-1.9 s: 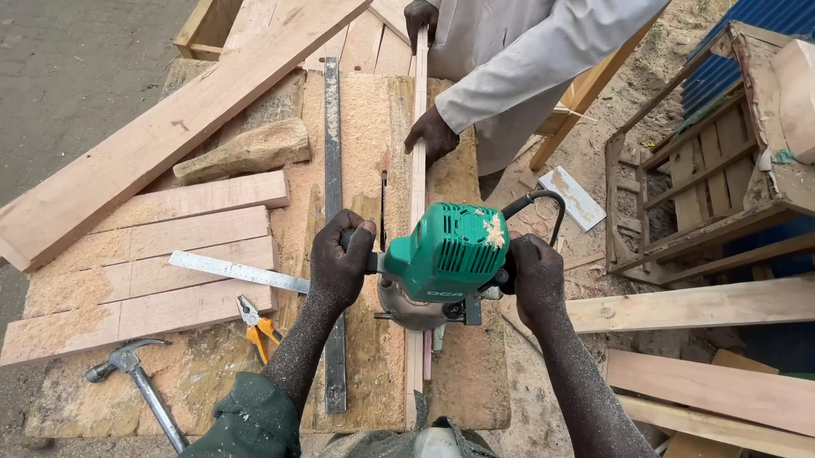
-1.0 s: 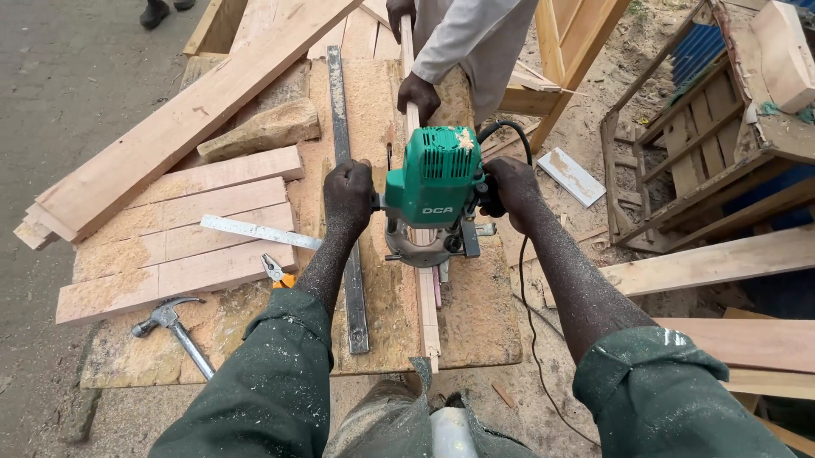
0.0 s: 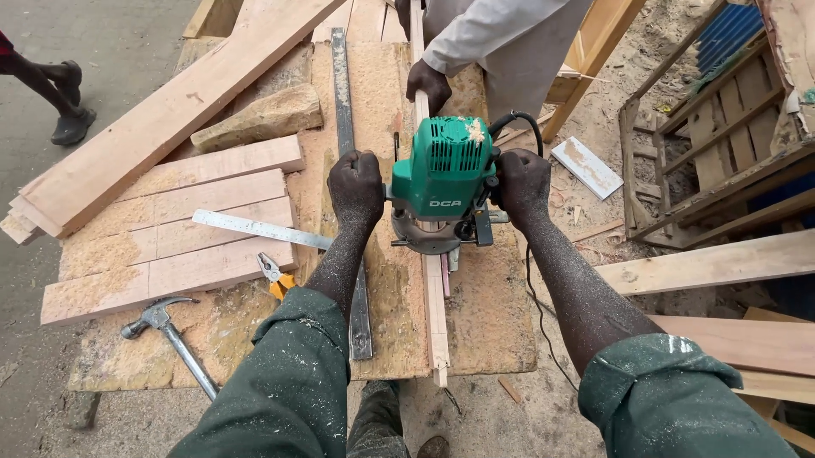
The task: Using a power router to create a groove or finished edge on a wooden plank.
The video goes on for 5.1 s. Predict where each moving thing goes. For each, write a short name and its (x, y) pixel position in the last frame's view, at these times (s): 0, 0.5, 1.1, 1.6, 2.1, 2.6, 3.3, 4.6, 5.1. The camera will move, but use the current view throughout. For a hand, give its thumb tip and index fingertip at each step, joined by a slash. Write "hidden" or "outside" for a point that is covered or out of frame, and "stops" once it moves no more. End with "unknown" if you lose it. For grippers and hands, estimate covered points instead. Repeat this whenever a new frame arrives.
green DCA power router: (443, 182) (441, 181) (430, 188) (436, 186) (438, 181) (431, 184) (428, 189) (428, 185) (435, 208)
left hand: (364, 159)/(370, 172) (360, 155)/(366, 172) (361, 155)/(354, 171) (403, 235)/(401, 238) (388, 247)/(396, 259) (407, 176)/(405, 180) (402, 186)/(393, 191) (408, 164)/(397, 159) (403, 155)/(397, 154)
right hand: (503, 158)/(495, 171) (506, 179)/(522, 199) (382, 72)/(419, 110) (384, 77)/(425, 117) (386, 75)/(426, 114) (383, 56)/(408, 94) (385, 54)/(408, 79) (393, 76)/(419, 79) (399, 75)/(425, 81)

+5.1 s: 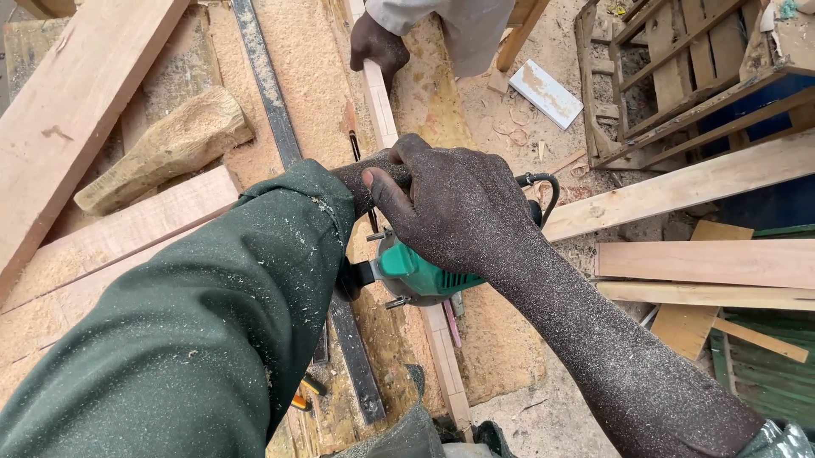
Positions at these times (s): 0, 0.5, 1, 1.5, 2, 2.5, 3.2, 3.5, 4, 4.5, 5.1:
green DCA power router: (427, 271) (426, 271) (427, 288) (471, 340) (467, 330) (445, 274) (444, 272) (444, 273) (440, 267) (442, 270) (461, 334)
left hand: (363, 174)/(354, 170) (402, 177)/(391, 175) (372, 147)/(361, 168) (466, 251)/(452, 289) (457, 250)/(440, 280) (463, 248)/(451, 273) (464, 248)/(448, 270) (461, 247)/(448, 274) (464, 256)/(457, 275) (459, 254)/(445, 281) (456, 258)/(448, 274)
right hand: (370, 180)/(404, 165) (375, 178)/(405, 161) (373, 172)/(397, 162) (458, 180)/(440, 202) (529, 298)/(500, 320) (513, 221)/(499, 225) (493, 246)/(482, 249) (495, 242)/(484, 247) (483, 221)/(488, 231) (489, 219)/(484, 232) (525, 307)/(520, 318)

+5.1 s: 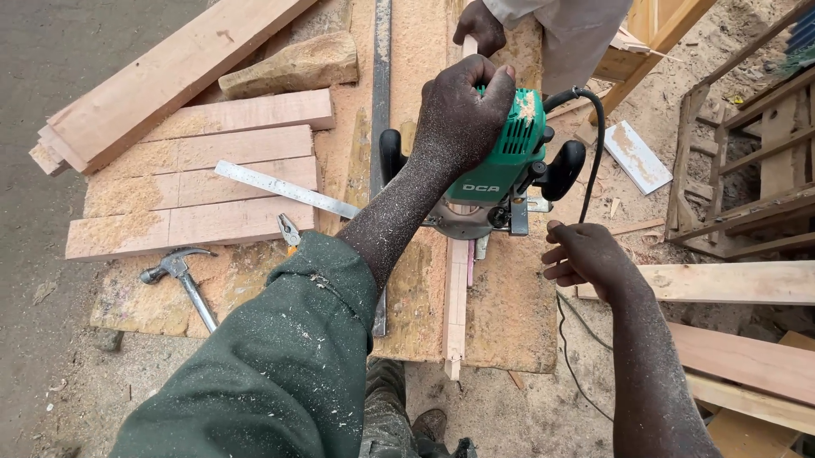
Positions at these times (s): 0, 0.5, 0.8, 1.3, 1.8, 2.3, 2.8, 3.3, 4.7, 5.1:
green DCA power router: (489, 163) (480, 164) (485, 163) (475, 164) (473, 165) (472, 164) (474, 166) (473, 163) (447, 122) (445, 127)
left hand: (505, 71)/(494, 99) (477, 72)/(476, 92) (439, 127)/(434, 124) (415, 229)/(436, 217) (437, 223)/(429, 209) (416, 221)/(424, 212) (439, 215)/(426, 228) (439, 224)/(422, 230) (430, 139)/(430, 140) (433, 141)/(429, 140)
right hand: (553, 217)/(545, 238) outside/(481, 28) (442, 7)/(457, 76) (429, 27)/(454, 93) (421, 30)/(442, 63) (415, 36)/(444, 63) (413, 44)/(448, 62) (412, 37)/(440, 33) (419, 20)/(444, 16) (417, 24)/(443, 18)

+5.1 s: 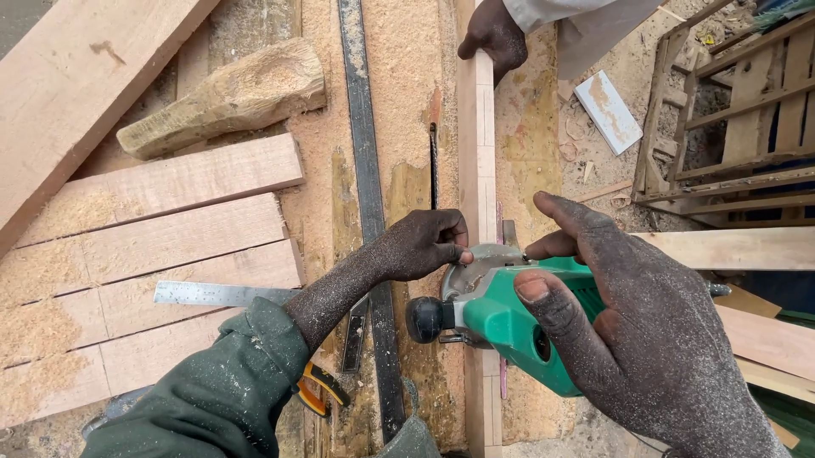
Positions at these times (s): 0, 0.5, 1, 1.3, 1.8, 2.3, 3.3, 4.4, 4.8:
green DCA power router: (522, 318) (516, 316) (509, 317) (511, 317) (512, 317) (507, 319) (596, 378) outside outside
left hand: (469, 258)/(462, 253) (466, 266)/(466, 259) (496, 268)/(514, 258) (519, 258)/(517, 256) (528, 255)/(527, 250) (520, 265)/(524, 262) (473, 319)/(451, 366) outside outside
right hand: (533, 275)/(541, 196) (517, 277)/(534, 192) (513, 279)/(539, 191) (516, 280)/(542, 189) (516, 277)/(542, 190) (512, 280)/(545, 189) outside outside outside

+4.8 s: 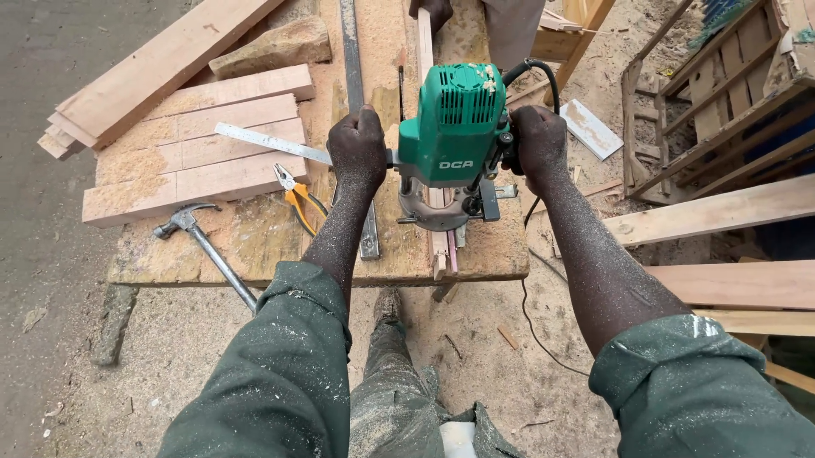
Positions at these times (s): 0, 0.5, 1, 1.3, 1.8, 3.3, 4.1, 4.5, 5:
green DCA power router: (452, 140) (445, 131) (444, 142) (445, 142) (442, 145) (448, 152) (442, 141) (446, 128) (449, 164)
left hand: (363, 112)/(376, 136) (357, 97)/(372, 124) (359, 110)/(374, 136) (361, 110)/(375, 135) (364, 113)/(379, 137) (360, 123)/(375, 144) (363, 112)/(378, 137) (360, 98)/(377, 123) (360, 134)/(376, 158)
right hand: (508, 116)/(504, 127) (505, 104)/(498, 125) (500, 113)/(494, 137) (503, 113)/(496, 135) (502, 115)/(496, 138) (508, 122)/(500, 149) (504, 123)/(500, 141) (504, 103)/(498, 124) (510, 138)/(501, 160)

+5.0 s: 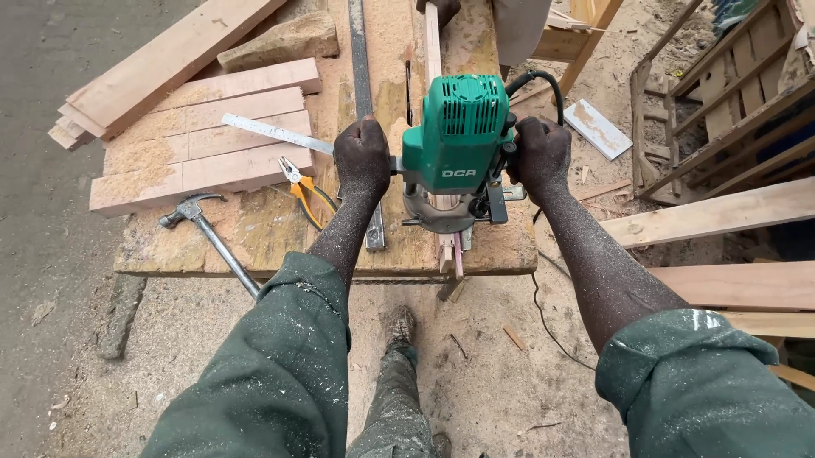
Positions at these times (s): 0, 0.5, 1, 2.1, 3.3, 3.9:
left hand: (365, 118)/(381, 143) (368, 115)/(384, 140) (371, 118)/(387, 142) (371, 131)/(388, 152) (375, 133)/(392, 158) (369, 129)/(386, 153)

